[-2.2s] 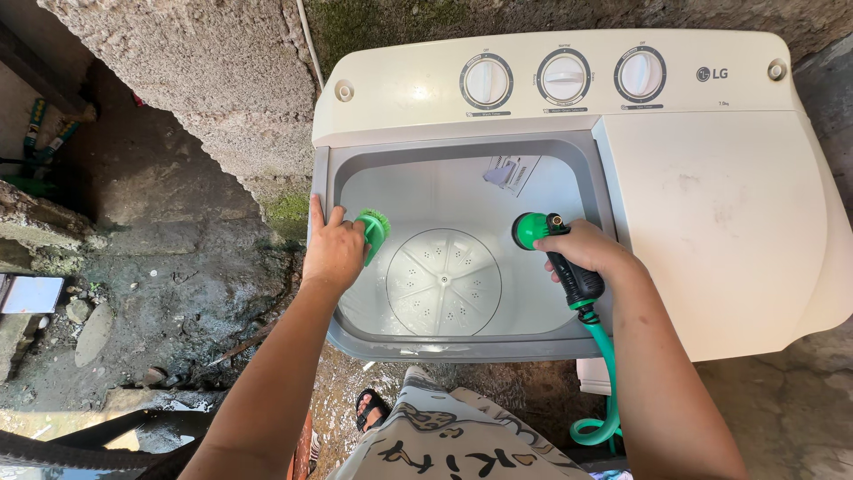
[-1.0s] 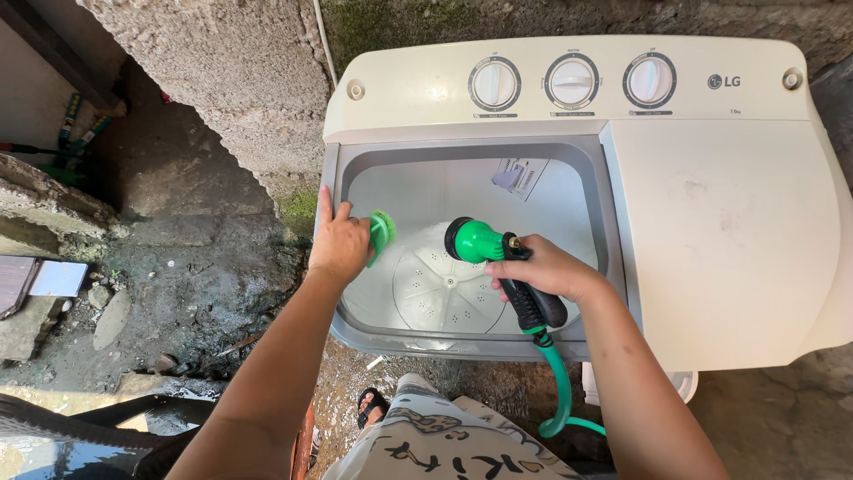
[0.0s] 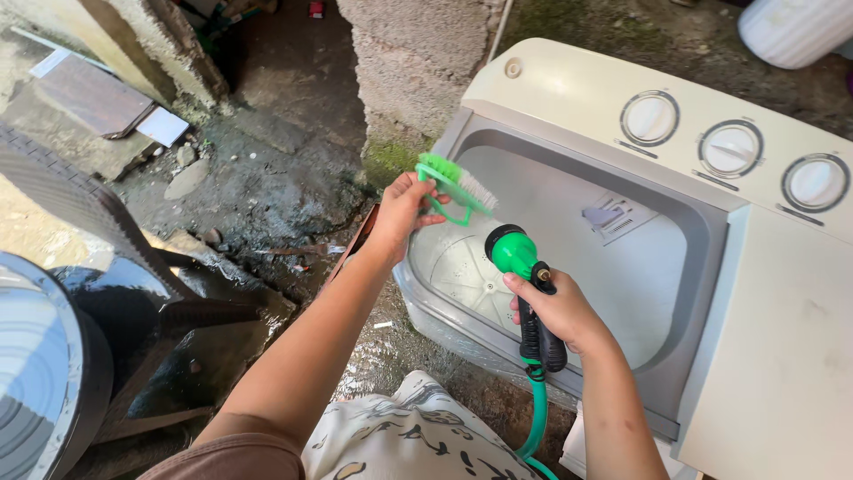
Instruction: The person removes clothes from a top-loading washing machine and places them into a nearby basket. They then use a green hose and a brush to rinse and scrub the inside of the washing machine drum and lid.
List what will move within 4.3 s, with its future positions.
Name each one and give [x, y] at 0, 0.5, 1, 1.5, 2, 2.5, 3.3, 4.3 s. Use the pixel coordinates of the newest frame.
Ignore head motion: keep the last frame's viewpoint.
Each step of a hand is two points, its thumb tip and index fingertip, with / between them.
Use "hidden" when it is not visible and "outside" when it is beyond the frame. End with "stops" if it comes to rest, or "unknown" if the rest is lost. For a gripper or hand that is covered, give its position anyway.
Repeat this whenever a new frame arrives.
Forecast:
green scrub brush: [449, 187] [235, 273] [126, 368] [79, 326] [82, 312] hidden hidden hidden
green hose with spray nozzle: [528, 277] [268, 344] [158, 395] [129, 392] [223, 355] [480, 369] [663, 308] [618, 273]
left hand: [431, 182]/[431, 185] [251, 272]/[257, 276] [164, 355]/[171, 354] [114, 321]/[117, 322] [224, 288]/[244, 288] [413, 237]/[430, 249] [584, 267]/[578, 285] [587, 248]/[588, 274]
right hand: [506, 278]/[512, 290] [249, 374]/[281, 361] [148, 420]/[169, 398] [114, 421]/[135, 405] [204, 381]/[222, 360] [449, 379]/[464, 370] [640, 305]/[633, 320] [628, 435]/[646, 418]

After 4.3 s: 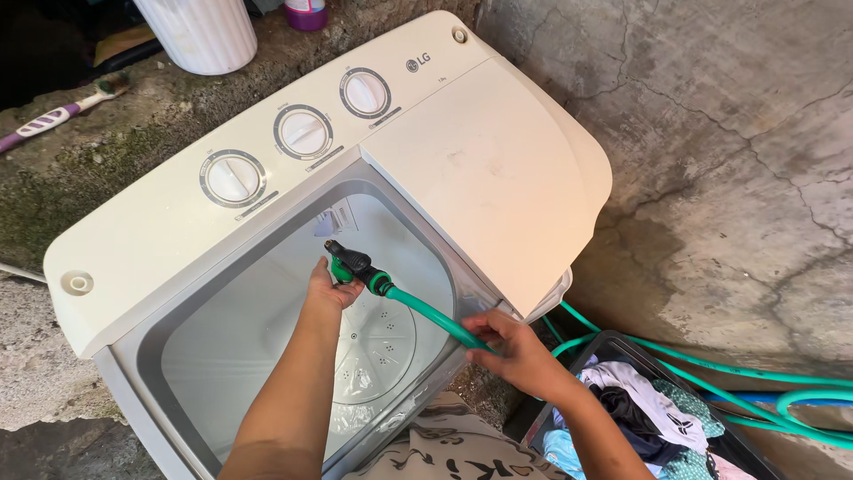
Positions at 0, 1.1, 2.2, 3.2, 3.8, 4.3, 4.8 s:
green hose with spray nozzle: [346, 263] [371, 246] [368, 268] [341, 335] [366, 283] [359, 269] [320, 267]
white cycle selector knob: [303, 132] [303, 132] [280, 126] [290, 131] stops
left hand: [322, 258]/[347, 268] [296, 180]/[272, 182] [308, 134]/[299, 166] [269, 322]/[288, 310] [304, 282]/[337, 282] [317, 247]/[339, 247] [261, 264]/[294, 289]
right hand: [467, 360]/[462, 330] [375, 268]/[379, 238] [377, 283]/[375, 255] [361, 361]/[336, 329] [368, 300]/[365, 283] [495, 402]/[488, 374] [492, 339]/[484, 315]

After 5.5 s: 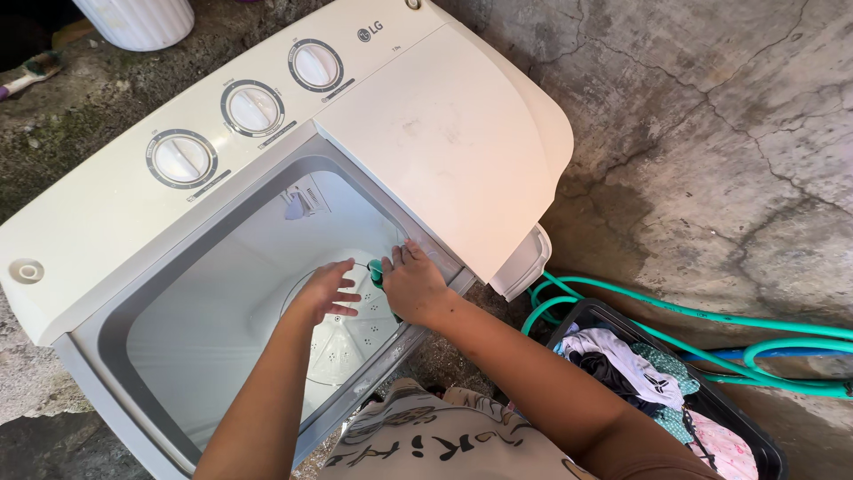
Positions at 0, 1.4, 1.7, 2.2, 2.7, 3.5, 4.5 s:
green hose with spray nozzle: [377, 273] [365, 318] [378, 300] [373, 327] [372, 316] [376, 284] [382, 271]
left hand: [350, 261]/[347, 265] [416, 270]/[397, 272] [409, 266]/[395, 267] [407, 280]/[390, 285] [399, 269]/[396, 276] [394, 223]/[392, 228] [546, 308]/[549, 295]
right hand: [395, 286]/[389, 255] [491, 284]/[490, 259] [489, 290]/[507, 267] [496, 278]/[507, 271] [491, 288]/[499, 273] [470, 304]/[485, 286] [552, 342]/[561, 326]

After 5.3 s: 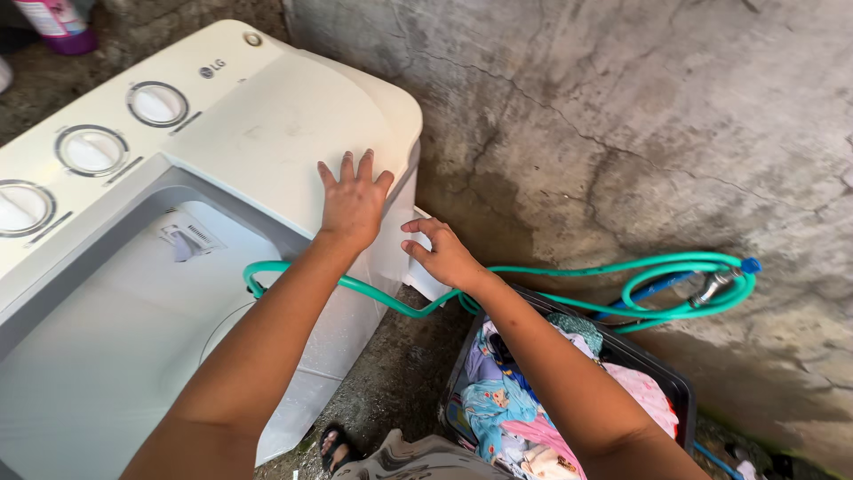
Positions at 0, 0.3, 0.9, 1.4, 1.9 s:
cream spin dryer lid: [293, 147] [281, 96] outside outside outside
white perforated inner lid: hidden [341, 165] [289, 149] [192, 64] [174, 47]
round gray slotted spin cap: hidden hidden hidden [261, 156] [259, 131]
left hand: [369, 204]/[380, 181] [320, 115]/[333, 76] [223, 148]/[196, 86] [194, 120]/[166, 79] [183, 122]/[202, 86]
right hand: [405, 246]/[405, 232] [360, 171]/[355, 143] [322, 138]/[337, 128] [279, 52]/[274, 51] [327, 148]/[304, 134]

